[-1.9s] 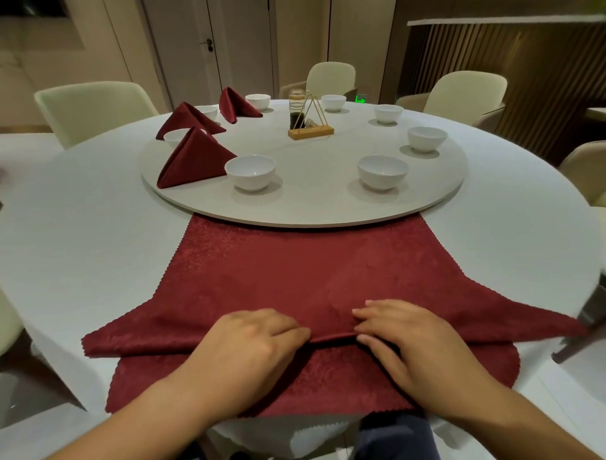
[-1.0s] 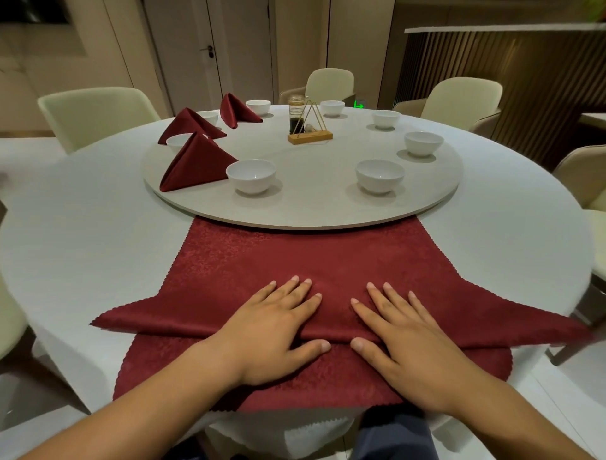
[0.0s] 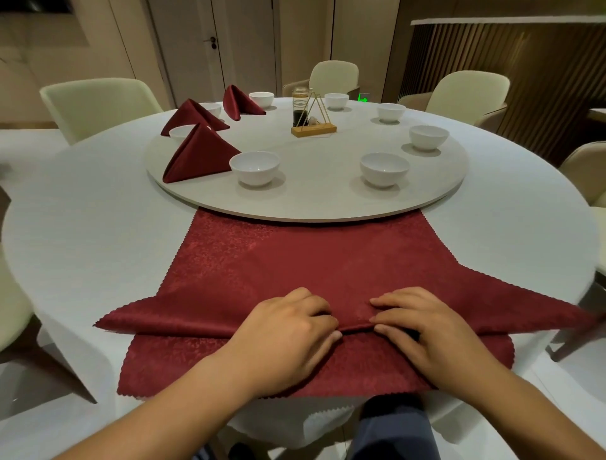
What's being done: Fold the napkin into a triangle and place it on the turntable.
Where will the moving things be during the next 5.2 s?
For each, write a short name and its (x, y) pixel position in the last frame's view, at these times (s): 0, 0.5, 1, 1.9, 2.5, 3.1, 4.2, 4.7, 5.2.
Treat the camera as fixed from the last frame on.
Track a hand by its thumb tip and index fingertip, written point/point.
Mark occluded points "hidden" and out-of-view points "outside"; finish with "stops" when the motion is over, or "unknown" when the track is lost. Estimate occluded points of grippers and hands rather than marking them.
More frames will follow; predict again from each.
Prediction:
red cloth napkin: (343, 286) (342, 286) (365, 289) (332, 276) (331, 278) (349, 279) stops
left hand: (340, 331)/(336, 329) (335, 306)/(337, 270) (339, 307)/(338, 270) (288, 313)/(288, 311) (312, 279)/(299, 286) (337, 299)/(344, 267) (361, 290)/(346, 253) (356, 287)/(342, 253) (357, 287)/(340, 250)
right hand: (377, 324)/(367, 321) (347, 317)/(348, 278) (435, 320)/(418, 284) (381, 304)/(378, 308) (355, 305)/(361, 309) (364, 313)/(346, 291) (466, 294)/(466, 264) (488, 289)/(492, 281) (454, 273)/(446, 262)

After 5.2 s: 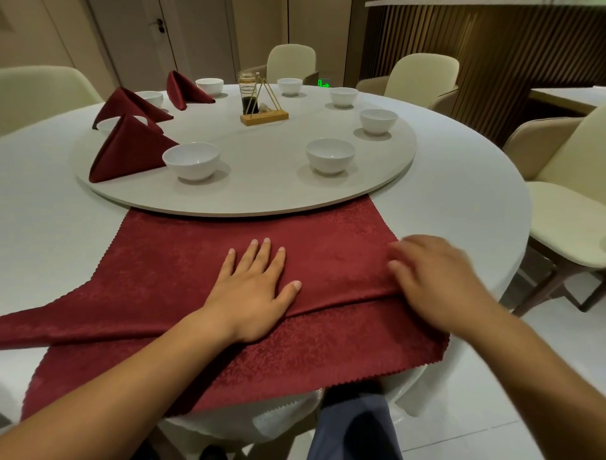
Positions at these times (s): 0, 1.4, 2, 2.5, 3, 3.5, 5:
red cloth napkin: (292, 270) (224, 279) (198, 271) (204, 273) (209, 282) (252, 271) (271, 321)
left hand: (297, 281)/(283, 243) (197, 346)/(195, 285) (91, 343)/(98, 287) (59, 308)/(65, 272) (190, 331)/(194, 310) (292, 315)/(292, 298) (284, 379)/(293, 387)
right hand: (391, 258)/(386, 248) (272, 318)/(279, 312) (153, 328)/(158, 305) (163, 330)/(153, 313) (252, 340)/(259, 325) (324, 302)/(327, 308) (395, 256)/(380, 252)

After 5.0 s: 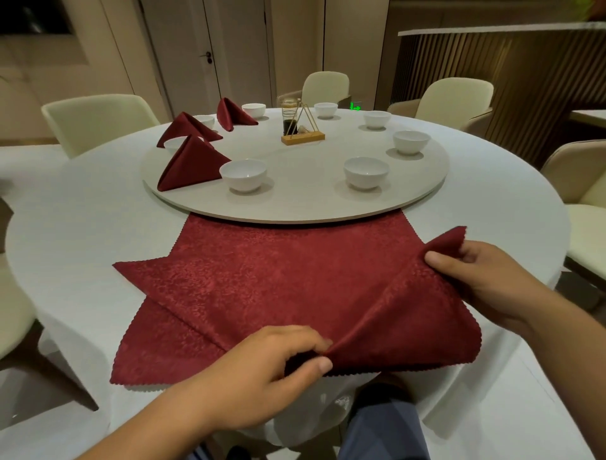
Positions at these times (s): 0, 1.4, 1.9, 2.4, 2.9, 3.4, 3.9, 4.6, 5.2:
red cloth napkin: (317, 308) (300, 284) (300, 284) (299, 285) (299, 285) (300, 287) (299, 289) (294, 285) (291, 291)
left hand: (331, 353)/(336, 364) (299, 314)/(326, 279) (314, 324)/(331, 285) (316, 339)/(328, 290) (317, 338)/(324, 287) (317, 339)/(322, 286) (317, 339)/(322, 287) (317, 339)/(323, 284) (277, 366)/(285, 349)
right hand: (428, 259)/(414, 257) (353, 239)/(374, 241) (353, 239)/(365, 242) (351, 236)/(360, 238) (331, 325)/(332, 280) (384, 319)/(380, 278) (331, 267)/(332, 242) (324, 336)/(328, 331) (323, 349)/(326, 340)

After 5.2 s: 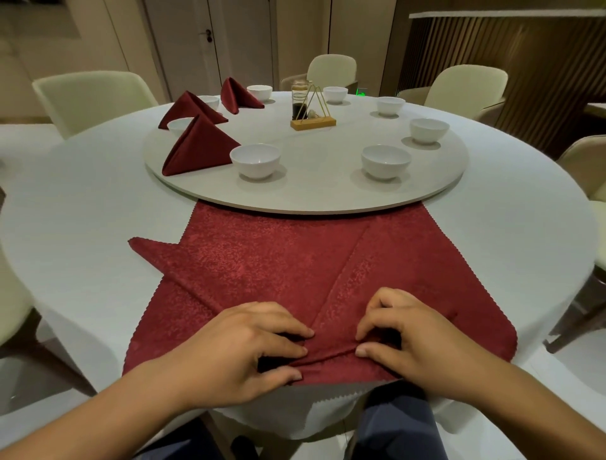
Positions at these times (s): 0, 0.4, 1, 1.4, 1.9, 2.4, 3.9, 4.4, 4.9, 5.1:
red cloth napkin: (317, 289) (315, 293) (335, 294) (345, 300) (358, 293) (360, 277) (334, 286) (336, 290) stops
left hand: (306, 372)/(312, 352) (327, 363)/(327, 358) (356, 365)/(363, 356) (317, 338)/(331, 327) (298, 292)/(296, 277) (314, 246)/(295, 193) (263, 254)/(280, 229) (260, 259)/(272, 239) (282, 254)/(282, 236) (346, 334)/(340, 307)
right hand: (355, 353)/(355, 343) (356, 347)/(348, 346) (381, 365)/(382, 357) (359, 367)/(379, 365) (368, 340)/(386, 354) (350, 312)/(374, 322) (355, 336)/(371, 327) (359, 330)/(344, 317) (360, 325)/(343, 312) (354, 333)/(341, 312)

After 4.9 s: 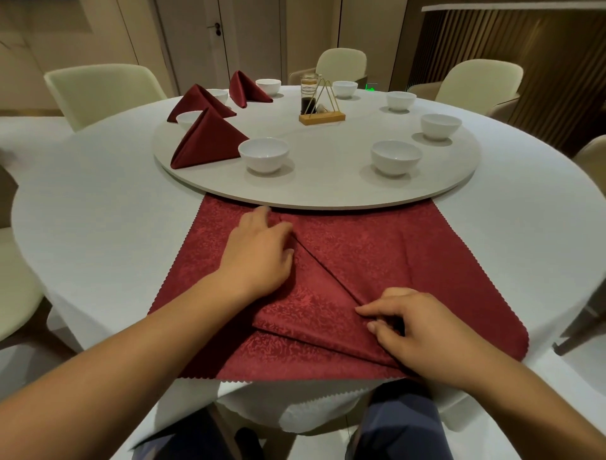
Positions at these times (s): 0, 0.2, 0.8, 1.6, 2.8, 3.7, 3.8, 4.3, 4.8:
red cloth napkin: (346, 289) (345, 290) (339, 293) (355, 296) (364, 292) (354, 300) (350, 294) (343, 271) (343, 271)
left hand: (290, 249)/(290, 231) (353, 331)/(347, 304) (267, 318)/(283, 282) (354, 318)/(360, 274) (376, 325)/(374, 320) (332, 244)/(319, 230) (315, 262)/(300, 238) (283, 244)/(293, 245) (318, 317)/(326, 285)
right hand: (368, 322)/(351, 309) (361, 330)/(348, 309) (364, 331)/(348, 307) (390, 370)/(384, 356) (420, 331)/(415, 324) (391, 267)/(387, 276) (390, 256)/(382, 257) (380, 231)/(373, 232) (398, 332)/(392, 309)

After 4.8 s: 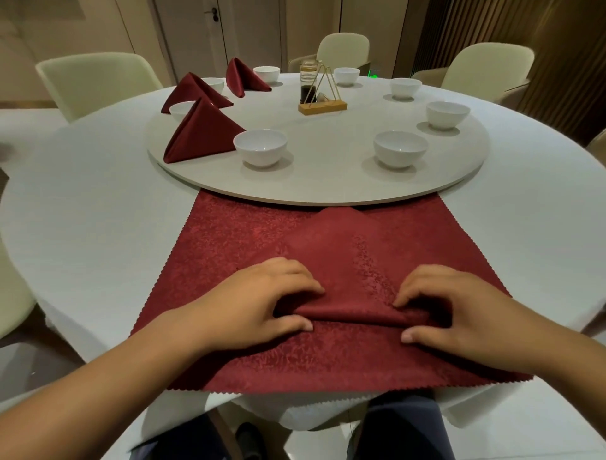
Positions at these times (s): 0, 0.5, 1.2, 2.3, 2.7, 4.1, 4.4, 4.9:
red cloth napkin: (343, 275) (349, 261) (346, 260) (348, 299) (339, 290) stops
left hand: (316, 325)/(325, 290) (312, 260)/(304, 257) (311, 267)/(301, 259) (298, 301)/(301, 301) (300, 281)/(304, 277) (336, 306)/(336, 239) (338, 289)/(341, 245) (347, 294)/(355, 260)
right hand: (402, 343)/(396, 317) (392, 267)/(400, 264) (391, 275)/(387, 264) (395, 315)/(376, 318) (376, 284)/(363, 281) (365, 268)/(336, 242) (361, 268)/(337, 240) (358, 273)/(342, 261)

